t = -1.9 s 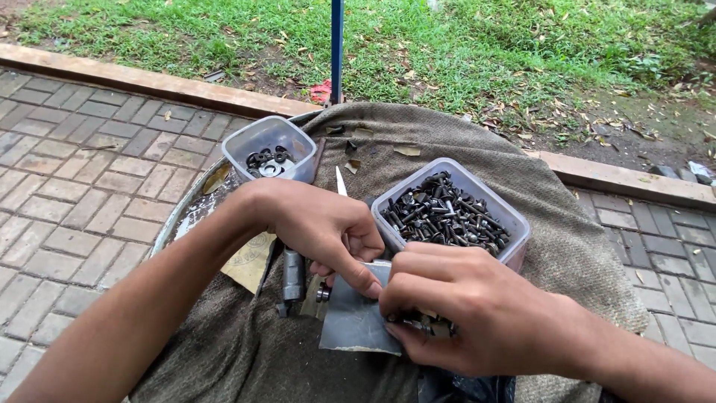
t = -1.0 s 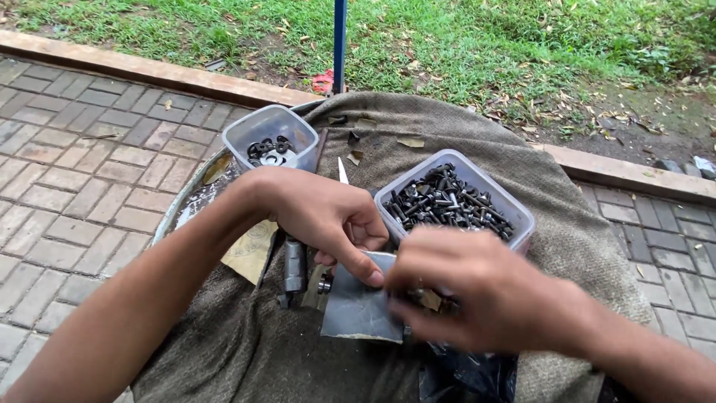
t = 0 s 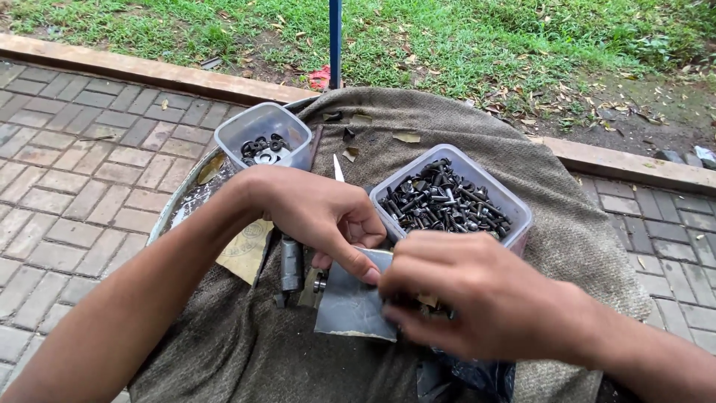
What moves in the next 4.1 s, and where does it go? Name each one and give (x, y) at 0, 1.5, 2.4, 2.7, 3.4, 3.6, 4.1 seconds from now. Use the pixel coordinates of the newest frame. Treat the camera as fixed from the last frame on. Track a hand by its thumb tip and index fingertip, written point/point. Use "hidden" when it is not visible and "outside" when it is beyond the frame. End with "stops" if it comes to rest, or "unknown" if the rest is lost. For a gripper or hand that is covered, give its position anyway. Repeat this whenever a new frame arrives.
small dark metal part: hidden (395, 266) (392, 276) (392, 278) (387, 307) (389, 299) (392, 272)
left hand: (373, 285)/(337, 256) (370, 285)/(341, 254) (375, 281)/(328, 257) (373, 281)/(325, 269) (372, 282)/(321, 283) stops
right hand: (379, 309)/(393, 300) (388, 275)/(400, 268) (388, 282)/(401, 278) (388, 283)/(398, 281) (379, 312)/(395, 305) (383, 306)/(395, 300) (388, 278)/(394, 278)

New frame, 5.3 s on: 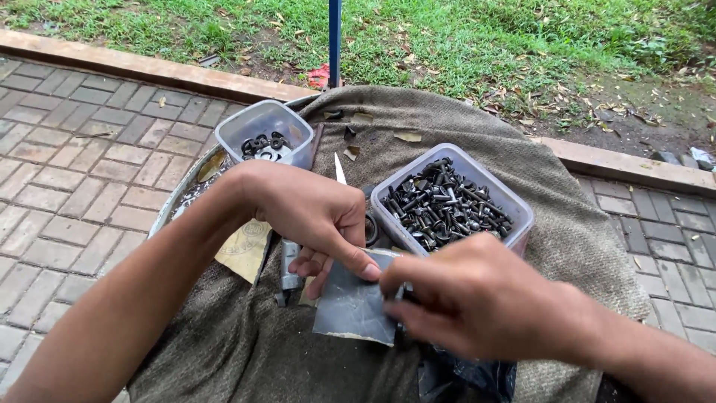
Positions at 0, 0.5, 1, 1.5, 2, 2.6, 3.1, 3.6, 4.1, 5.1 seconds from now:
small dark metal part: (390, 299) (388, 317) (392, 287) (395, 268) (389, 274) (389, 304) (392, 288) (395, 266) (395, 257) (386, 295)
right hand: (382, 312)/(394, 303) (385, 326)/(392, 318) (387, 298)/(388, 292) (389, 278)/(397, 273) (394, 285)/(383, 275) (381, 317)/(390, 305) (386, 302)/(391, 294) (390, 278)/(395, 272) (394, 269)/(397, 261) (380, 311)/(387, 300)

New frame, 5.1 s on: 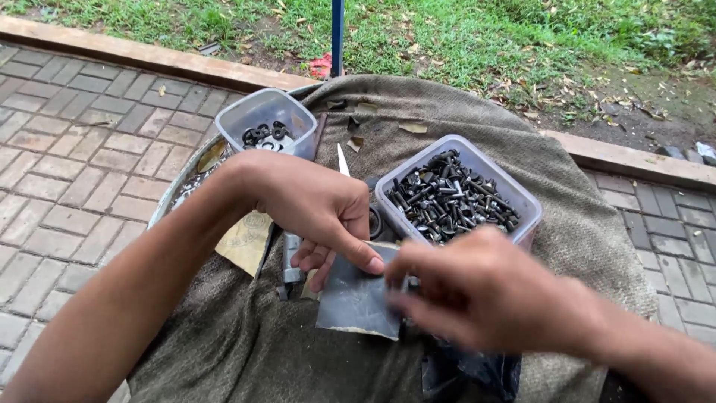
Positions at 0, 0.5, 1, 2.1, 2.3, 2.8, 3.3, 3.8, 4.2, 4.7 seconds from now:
small dark metal part: (393, 290) (391, 304) (392, 305) (391, 311) (395, 286) (397, 274) (397, 273) (401, 259) (392, 310) (392, 303)
right hand: (387, 307)/(393, 296) (385, 321)/(395, 307) (387, 319)/(397, 310) (388, 323)/(395, 315) (388, 300)/(396, 295) (402, 284)/(393, 271) (394, 289)/(394, 276) (400, 273)/(403, 261) (388, 321)/(391, 310) (388, 316)/(391, 308)

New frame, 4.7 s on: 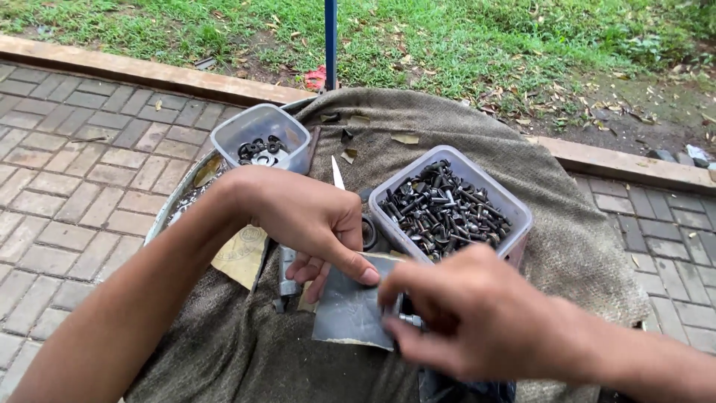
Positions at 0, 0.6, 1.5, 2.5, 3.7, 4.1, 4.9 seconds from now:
small dark metal part: (387, 312) (386, 317) (397, 264) (387, 294) (393, 272) (383, 321) (385, 322)
right hand: (383, 325)/(386, 317) (382, 330)/(387, 318) (394, 277)/(401, 270) (382, 309)/(384, 302) (388, 285)/(392, 282) (379, 330)/(383, 325) (382, 333)/(385, 325)

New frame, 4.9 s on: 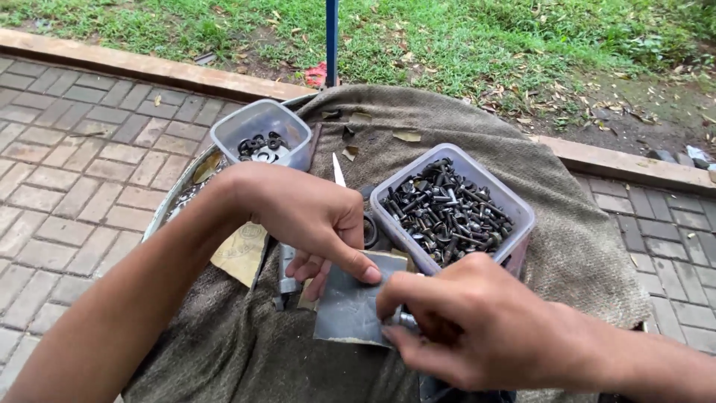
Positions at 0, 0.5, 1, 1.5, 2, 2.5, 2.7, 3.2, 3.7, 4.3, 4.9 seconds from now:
small dark metal part: (387, 321) (391, 300) (397, 264) (398, 260) (394, 283) (392, 308) (389, 322) (394, 295) (394, 281) (396, 268) (396, 272)
right hand: (384, 332)/(387, 325) (384, 313)/(391, 310) (395, 275)/(399, 271) (396, 273)/(400, 267) (390, 295)/(395, 292) (385, 321)/(393, 312) (385, 335)/(393, 329) (391, 308)/(396, 309) (394, 292)/(395, 287) (395, 281)/(398, 276) (393, 286)/(395, 280)

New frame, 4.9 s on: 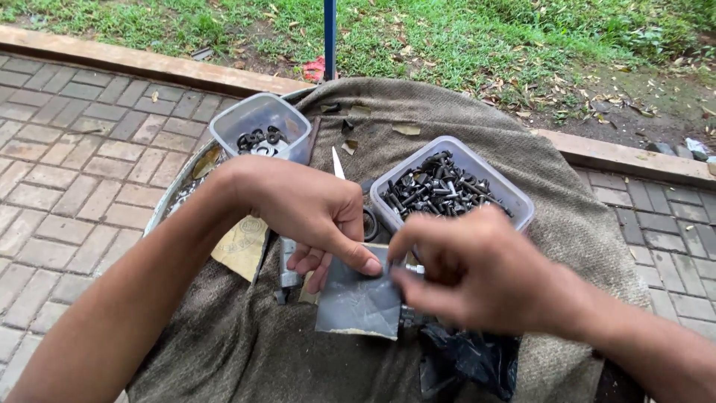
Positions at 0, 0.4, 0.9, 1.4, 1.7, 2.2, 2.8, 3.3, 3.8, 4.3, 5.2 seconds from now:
small dark metal part: (396, 265) (392, 298) (388, 312) (391, 296) (390, 304) (396, 283) (392, 301) (397, 263) (399, 257) (395, 278) (447, 206)
left hand: (378, 274)/(321, 291) (378, 275)/(318, 291) (376, 276)/(320, 289) (376, 279)/(318, 289) (377, 276)/(319, 289) (377, 277)/(319, 291) (376, 276)/(317, 291) (377, 276)/(318, 287) (378, 276)/(318, 289) (379, 275)/(320, 294) (392, 269)/(328, 260)
right hand: (393, 279)/(395, 273) (387, 311)/(391, 305) (384, 325)/(390, 313) (384, 308)/(392, 304) (385, 316)/(394, 303) (390, 295)/(391, 286) (384, 311)/(393, 304) (394, 275)/(400, 271) (395, 270)/(404, 265) (392, 290)/(396, 286) (458, 182)/(449, 212)

